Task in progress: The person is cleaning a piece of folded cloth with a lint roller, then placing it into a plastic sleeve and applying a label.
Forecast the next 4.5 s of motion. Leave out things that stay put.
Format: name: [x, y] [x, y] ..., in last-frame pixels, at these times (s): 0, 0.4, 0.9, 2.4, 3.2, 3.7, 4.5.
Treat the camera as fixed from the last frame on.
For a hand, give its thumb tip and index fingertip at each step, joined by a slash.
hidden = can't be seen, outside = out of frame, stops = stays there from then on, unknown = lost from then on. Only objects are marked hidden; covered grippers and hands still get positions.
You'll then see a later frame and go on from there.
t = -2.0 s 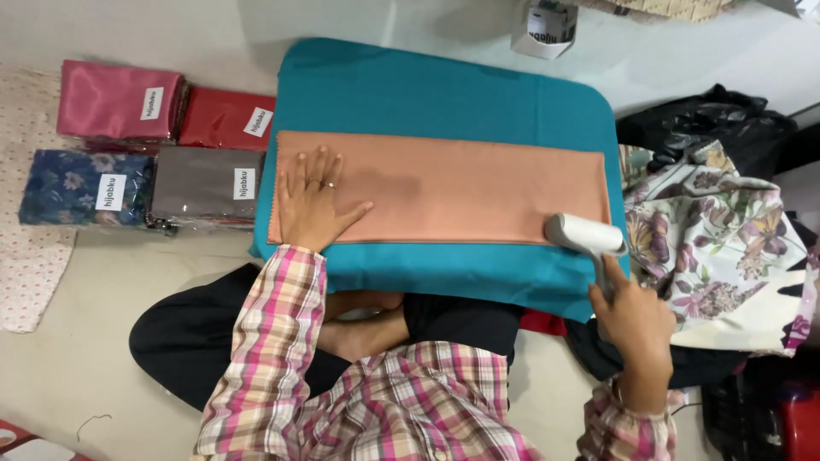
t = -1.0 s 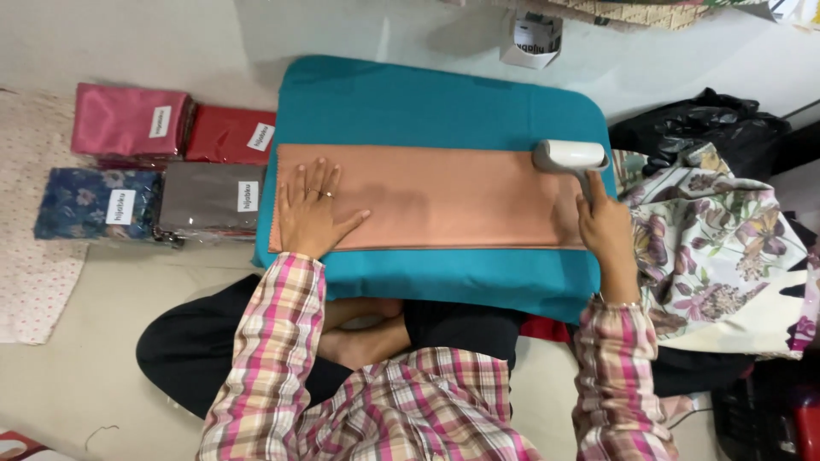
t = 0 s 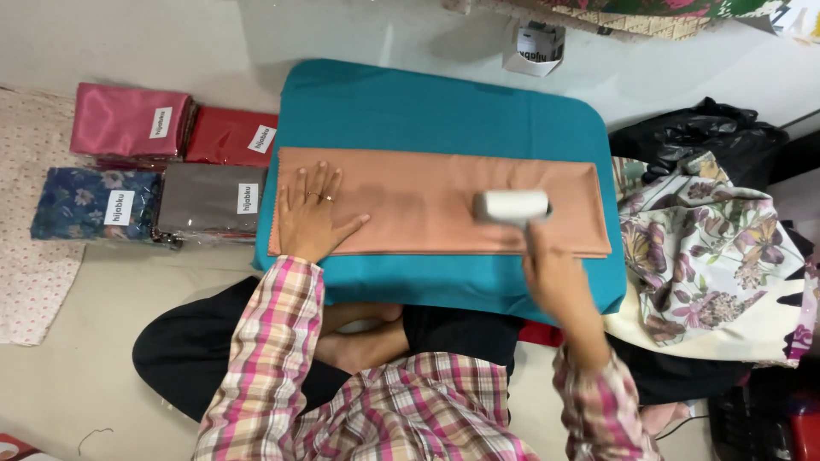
white lint roller with grey handle: [518, 219] [514, 178] [452, 210] [471, 246] [586, 258] [627, 222] outside
left hand: [364, 221]/[338, 172] [353, 218]/[329, 172] [341, 207]/[323, 172] [352, 227]/[336, 177] stops
right hand: [524, 258]/[526, 229] [518, 211]/[525, 182] [464, 249]/[464, 214] [487, 285]/[482, 246] [590, 294]/[599, 265] [628, 261]/[645, 235] outside

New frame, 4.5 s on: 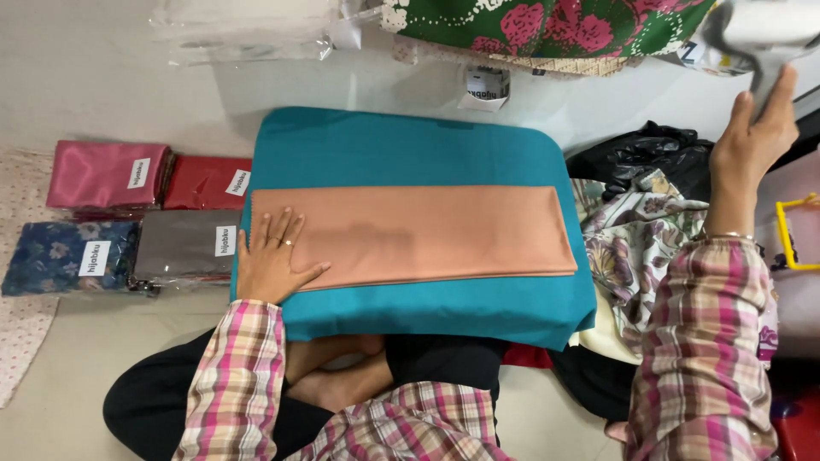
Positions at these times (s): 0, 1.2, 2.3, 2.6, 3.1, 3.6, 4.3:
peach folded cloth: [410, 234] [410, 231] [421, 249] [433, 253] [420, 252] [433, 248] [423, 252]
white lint roller with grey handle: [766, 51] [706, 85] stops
left hand: [327, 265]/[300, 214] [297, 286]/[318, 264] [243, 176]/[247, 168] [297, 187]/[312, 184] [259, 172]/[267, 175] [293, 212]/[293, 216] [318, 228]/[323, 219]
right hand: [751, 90]/[791, 64] [614, 191]/[612, 177] [611, 212]/[611, 218] [570, 238]/[573, 230] [573, 253]/[573, 244] stops

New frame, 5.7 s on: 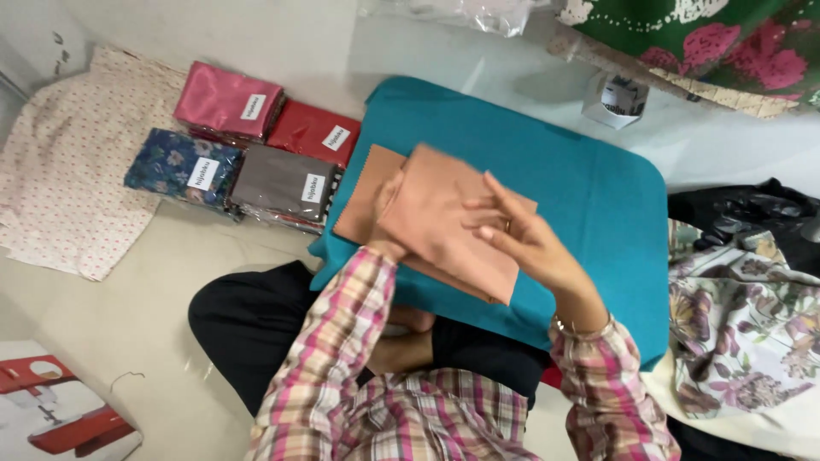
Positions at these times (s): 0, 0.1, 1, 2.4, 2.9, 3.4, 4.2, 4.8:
peach folded cloth: [446, 224] [441, 222] [426, 223] [511, 244] stops
white lint roller with grey handle: outside outside outside outside outside [589, 217] [510, 272] [548, 291]
left hand: [465, 182]/[483, 175] [431, 184]/[446, 178] [365, 189]/[363, 169] [452, 208]/[433, 166] [490, 243]/[486, 203] [467, 212]/[462, 179] [468, 212]/[475, 183] [487, 235]/[471, 188]
right hand: [484, 233]/[485, 172] [487, 243]/[493, 185] [451, 232]/[468, 196] [609, 216]/[625, 207] [809, 200]/outside [603, 270]/[620, 251] [515, 321]/[521, 288] [551, 339]/[562, 304]

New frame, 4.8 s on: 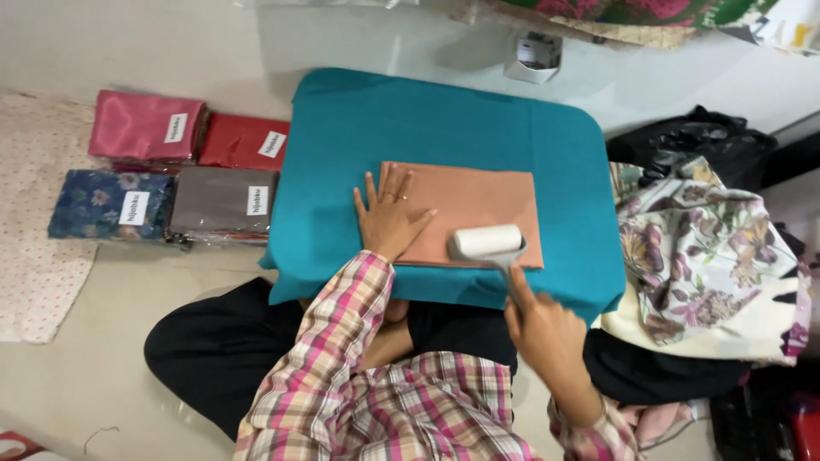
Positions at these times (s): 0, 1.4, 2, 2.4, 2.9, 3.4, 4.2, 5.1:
peach folded cloth: [460, 215] [460, 215] [456, 214] [485, 207] [480, 201] [452, 220] stops
white lint roller with grey handle: [495, 256] [525, 268] [528, 267] [616, 252] [681, 253] [457, 224] [474, 231] [481, 227]
left hand: [434, 213]/[409, 169] [440, 226]/[428, 189] [405, 244]/[417, 237] [472, 202]/[493, 201] [436, 129]/[435, 132] [389, 206]/[360, 187] [393, 240]/[376, 244] [437, 207]/[426, 184]
right hand: [510, 302]/[514, 266] [529, 317]/[540, 279] [540, 317]/[550, 278] [620, 310]/[646, 279] [663, 315]/[699, 289] [474, 271]/[476, 238] [491, 281]/[494, 245] [484, 272]/[494, 240]

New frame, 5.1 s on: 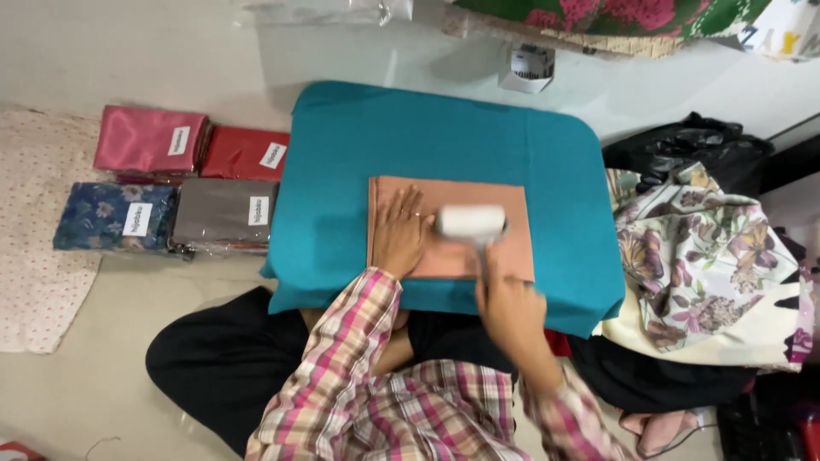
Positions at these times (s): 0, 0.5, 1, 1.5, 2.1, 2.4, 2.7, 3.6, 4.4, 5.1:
peach folded cloth: [450, 230] [450, 230] [450, 230] [450, 230] [450, 230] [450, 230] [450, 230] [450, 230] [440, 225] [407, 224]
white lint roller with grey handle: [475, 237] [499, 287] [499, 220] [497, 218] [456, 274] [493, 238] [591, 248] [762, 72] stops
left hand: [432, 217]/[422, 195] [442, 239]/[422, 192] [404, 229]/[405, 200] [421, 250]/[397, 199] [406, 230]/[398, 198] [415, 238]/[397, 197] [443, 242]/[438, 221] [509, 259]/[508, 218] [469, 203]/[485, 180] [393, 213]/[390, 196]
right hand: [479, 282]/[489, 250] [510, 342]/[514, 301] [502, 269]/[510, 233] [503, 263]/[510, 228] [477, 327]/[475, 284] [505, 287]/[509, 250] [617, 303]/[629, 280] [769, 145]/[737, 143] [474, 226]/[477, 215] [397, 247]/[409, 206]

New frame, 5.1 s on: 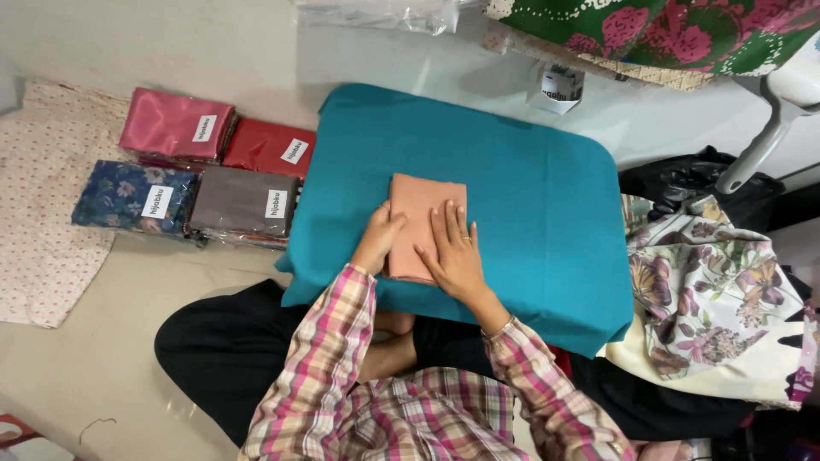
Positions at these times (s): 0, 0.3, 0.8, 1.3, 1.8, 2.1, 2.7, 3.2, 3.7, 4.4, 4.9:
peach folded cloth: [427, 228] [426, 227] [491, 238] [507, 200] [479, 239] [481, 241] [481, 241] [481, 241] [481, 241] [481, 241] [489, 241]
white lint roller with grey handle: [787, 110] [787, 110] [787, 110] [787, 110] [787, 110] [794, 105] [498, 226] [506, 236] [488, 262] [526, 298] [608, 293]
left hand: [412, 216]/[410, 199] [412, 236]/[387, 224] [487, 245]/[478, 240] [464, 212]/[470, 210] [439, 221]/[425, 223] [435, 225]/[428, 213] [440, 233]/[436, 238] [441, 242]/[434, 225] [436, 249]/[433, 231] [455, 284]/[457, 243] [472, 247]/[483, 243]
right hand: [416, 249]/[431, 210] [415, 248]/[432, 211] [484, 250]/[475, 191] [541, 219]/[552, 230] [759, 156]/[818, 135] [776, 134]/[808, 109] [504, 271]/[505, 234] [508, 273]/[514, 240] [496, 305]/[496, 269] [531, 344]/[537, 308] [614, 341]/[624, 309]

